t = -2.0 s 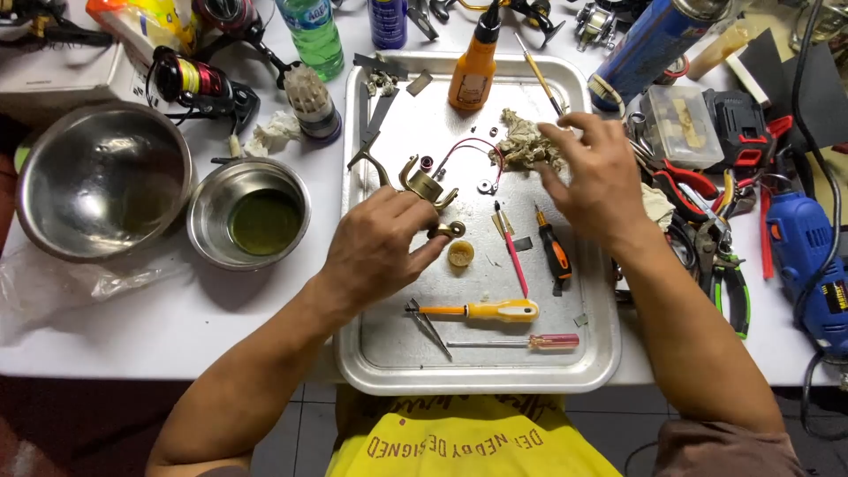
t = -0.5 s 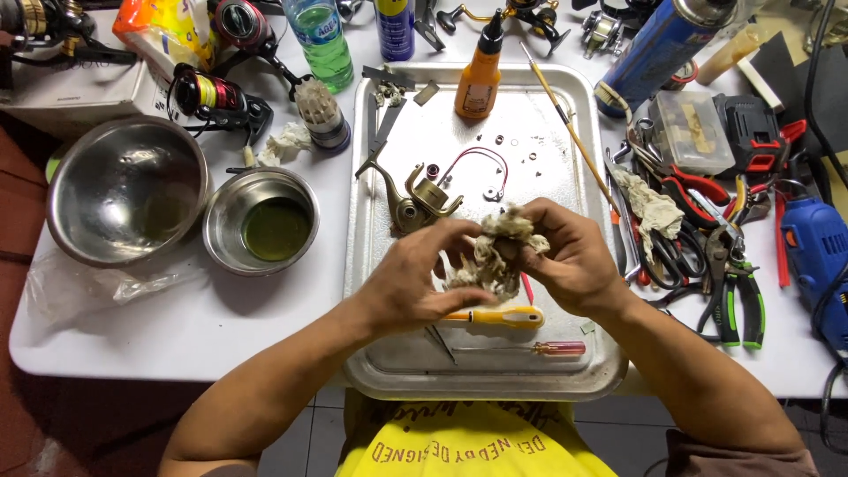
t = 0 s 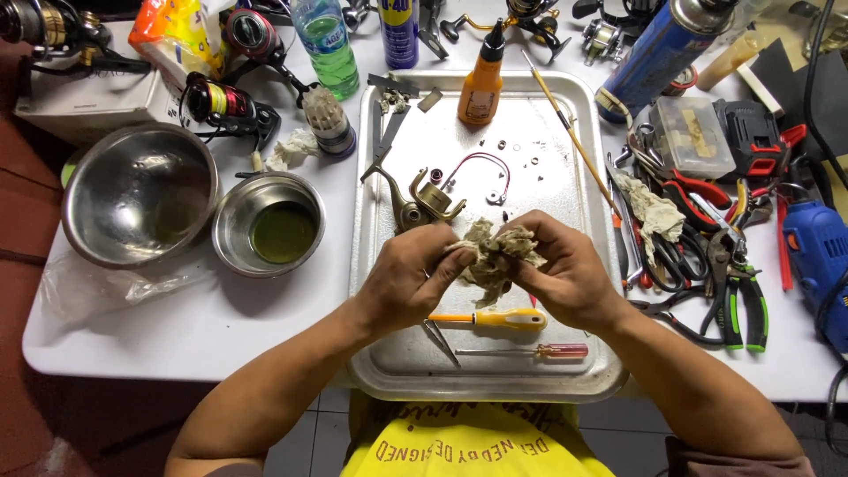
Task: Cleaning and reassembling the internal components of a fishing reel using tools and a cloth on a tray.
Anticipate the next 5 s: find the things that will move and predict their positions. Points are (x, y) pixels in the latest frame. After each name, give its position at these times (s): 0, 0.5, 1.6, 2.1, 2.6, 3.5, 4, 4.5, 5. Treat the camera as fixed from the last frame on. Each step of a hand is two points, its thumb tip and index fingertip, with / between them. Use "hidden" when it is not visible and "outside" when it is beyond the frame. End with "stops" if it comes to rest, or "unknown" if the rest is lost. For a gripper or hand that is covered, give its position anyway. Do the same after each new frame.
crumpled stained cleaning cloth: (493, 254) (495, 264) (503, 262) (500, 278) (500, 281) (499, 279) (519, 236) (511, 266) (522, 272)
left hand: (467, 254)/(460, 265) (478, 269)/(483, 257) (482, 290)/(487, 261) (483, 284)/(474, 281) (481, 284)/(471, 272) (486, 296)/(480, 280) (481, 283)/(482, 277) (487, 279)/(488, 272) (481, 271)/(482, 264)
right hand: (499, 263)/(496, 245) (500, 269)/(500, 253) (496, 266)/(502, 251) (499, 273)/(495, 261) (494, 291)/(484, 269) (498, 276)/(489, 295) (535, 234)/(518, 226) (506, 257)/(498, 269) (523, 275)/(514, 265)

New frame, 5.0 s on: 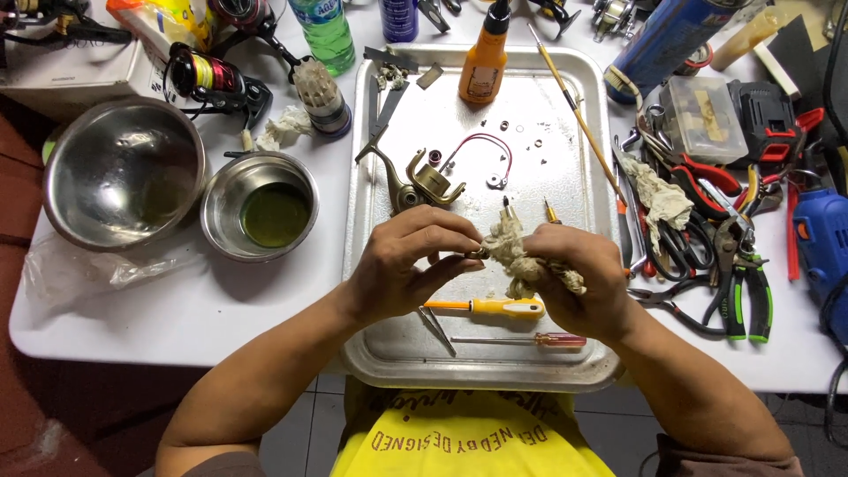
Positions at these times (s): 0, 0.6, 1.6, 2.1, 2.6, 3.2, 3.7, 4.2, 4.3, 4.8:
crumpled stained cleaning cloth: (522, 261) (500, 255) (493, 257) (562, 234) (519, 257) (517, 250) (518, 257) (515, 284) (518, 280) (520, 255)
small bronze bail arm piece: (478, 252) hidden hidden (480, 239) (485, 255) (483, 252) (481, 250) (481, 276) (480, 275) (490, 262)
left hand: (480, 260)/(481, 253) (483, 264)/(479, 258) (475, 241)/(474, 241) (469, 242)/(480, 228) (479, 256)/(488, 240) (493, 277)/(499, 272) (466, 249)/(474, 239) (472, 259)/(482, 259) (466, 255)/(477, 257) (477, 263)/(485, 251)
right hand: (524, 264)/(514, 254) (503, 264)/(495, 263) (506, 251)/(499, 250) (549, 227)/(538, 243) (510, 256)/(507, 276) (508, 248)/(515, 265) (515, 260)/(509, 267) (505, 284)/(506, 291) (511, 283)/(513, 292) (511, 252)/(499, 235)

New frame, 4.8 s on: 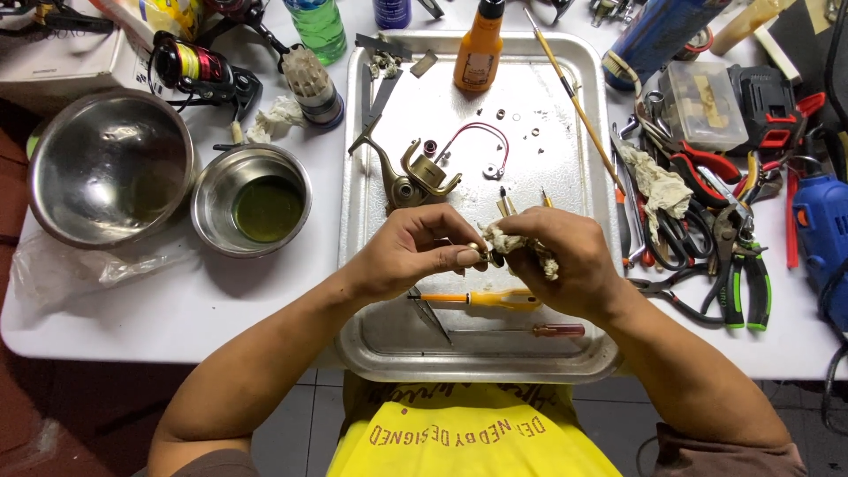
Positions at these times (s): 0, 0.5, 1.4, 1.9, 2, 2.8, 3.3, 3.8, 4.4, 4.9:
crumpled stained cleaning cloth: (518, 246) (497, 251) (515, 274) (528, 259) (526, 263) (515, 267) (521, 246) (526, 244) (512, 256) (527, 243)
small bronze bail arm piece: (488, 254) (485, 259) (479, 269) (487, 263) (486, 260) (480, 254) (481, 250) (482, 233) (484, 256) (486, 242)
left hand: (474, 255)/(483, 243) (479, 247)/(475, 240) (478, 271)/(481, 262) (478, 267)/(488, 259) (479, 266)/(487, 253) (475, 255)/(469, 231) (484, 269)/(483, 234) (474, 252)/(475, 235) (488, 262)/(489, 259) (474, 256)/(481, 250)
right hand: (509, 243)/(497, 227) (497, 251)/(488, 247) (487, 266)/(479, 276) (491, 273)/(524, 273) (490, 276)/(515, 270) (493, 269)/(477, 233) (507, 235)/(500, 220) (512, 230)/(510, 212) (500, 253)/(494, 239) (518, 234)/(502, 218)

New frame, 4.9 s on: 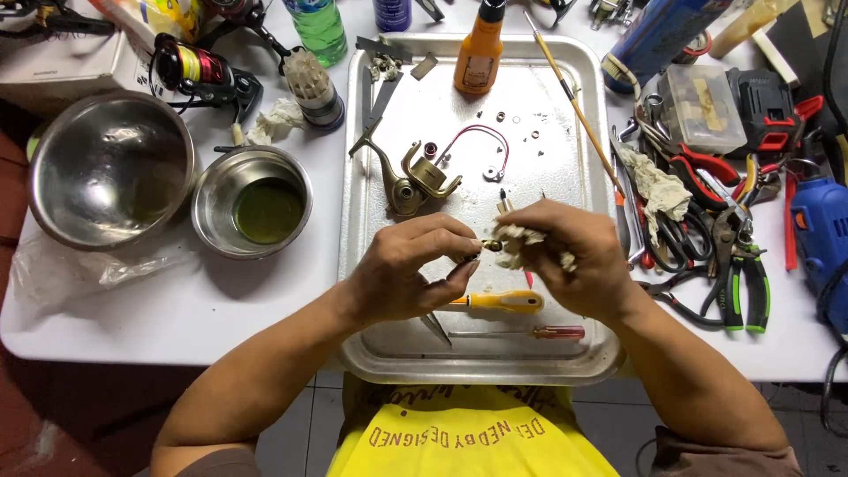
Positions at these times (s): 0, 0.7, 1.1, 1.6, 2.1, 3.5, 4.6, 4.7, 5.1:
crumpled stained cleaning cloth: (527, 246) (532, 253) (524, 241) (515, 259) (519, 253) (519, 256) (528, 257) (533, 262) (529, 271)
small bronze bail arm piece: (488, 245) (486, 237) (482, 240) (479, 246) (483, 244) (485, 247) (444, 238) hidden hidden
left hand: (475, 259)/(482, 254) (470, 252)/(472, 242) (467, 230)/(470, 221) (464, 231)/(464, 230) (471, 239)/(477, 231) (478, 242)/(488, 234) (471, 269)/(478, 239) (484, 261)/(484, 252) (479, 239)/(480, 249)
right hand: (518, 237)/(503, 222) (506, 248)/(510, 241) (514, 235)/(502, 217) (508, 252)/(501, 243) (502, 246)/(495, 231) (497, 257)/(492, 224) (505, 248)/(498, 239) (505, 256)/(495, 245) (501, 248)/(486, 246)

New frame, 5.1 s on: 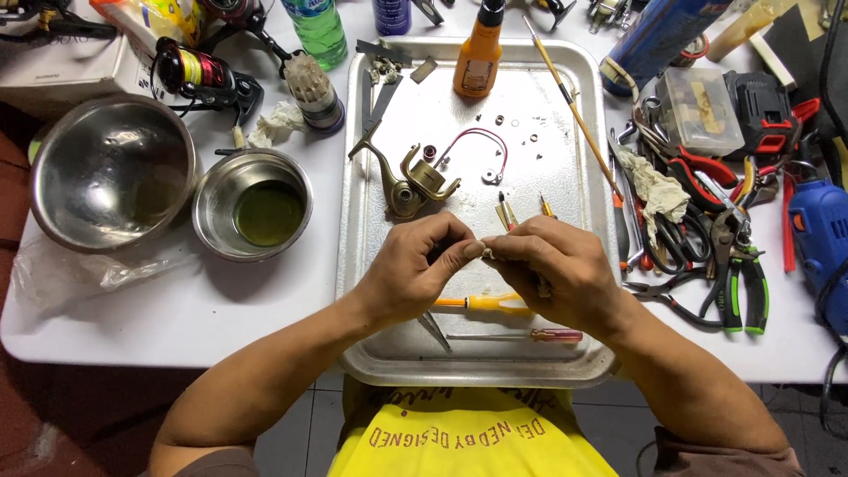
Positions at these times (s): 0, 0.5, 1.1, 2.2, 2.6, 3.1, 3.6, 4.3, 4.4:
small bronze bail arm piece: hidden hidden hidden hidden hidden (459, 238) (469, 259) (480, 260) (487, 266)
left hand: (478, 240)/(479, 250) (482, 249)/(485, 258) (480, 253)/(483, 279) (482, 256)/(475, 283) (465, 248)/(485, 249) (455, 213)/(471, 220) (472, 251)/(486, 249) (475, 256)/(485, 233) (479, 262)/(492, 233)
right hand: (500, 249)/(485, 246) (500, 260)/(483, 255) (498, 257)/(490, 247) (493, 272)/(481, 257) (499, 255)/(497, 244) (497, 252)/(493, 243) (490, 268)/(486, 258) (501, 260)/(497, 252) (501, 261)/(495, 252)

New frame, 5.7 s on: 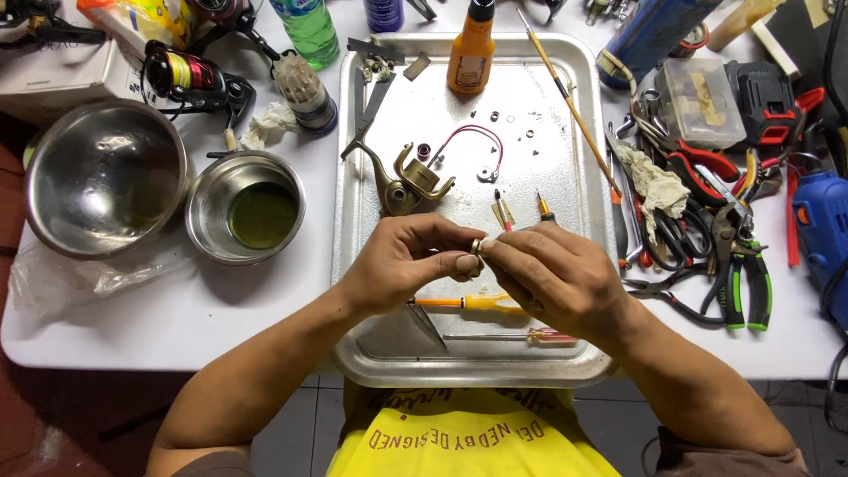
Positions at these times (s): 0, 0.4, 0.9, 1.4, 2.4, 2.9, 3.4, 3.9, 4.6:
crumpled stained cleaning cloth: hidden (529, 286) (530, 305) (536, 326) (530, 269) (536, 260) (563, 212) (549, 204) (540, 204)
left hand: (471, 260)/(479, 236) (474, 269)/(481, 248) (474, 267)/(482, 243) (476, 271)/(482, 249) (478, 273)/(486, 266) (457, 249)/(468, 240) (460, 257)/(465, 223) (464, 270)/(472, 239) (469, 257)/(467, 243)
right hand: (488, 253)/(481, 251) (489, 266)/(483, 258) (491, 260)/(486, 264) (488, 266)/(487, 264) (487, 271)/(484, 265) (500, 257)/(499, 256) (531, 201)/(528, 188) (527, 193)/(537, 179) (477, 262)/(477, 247)

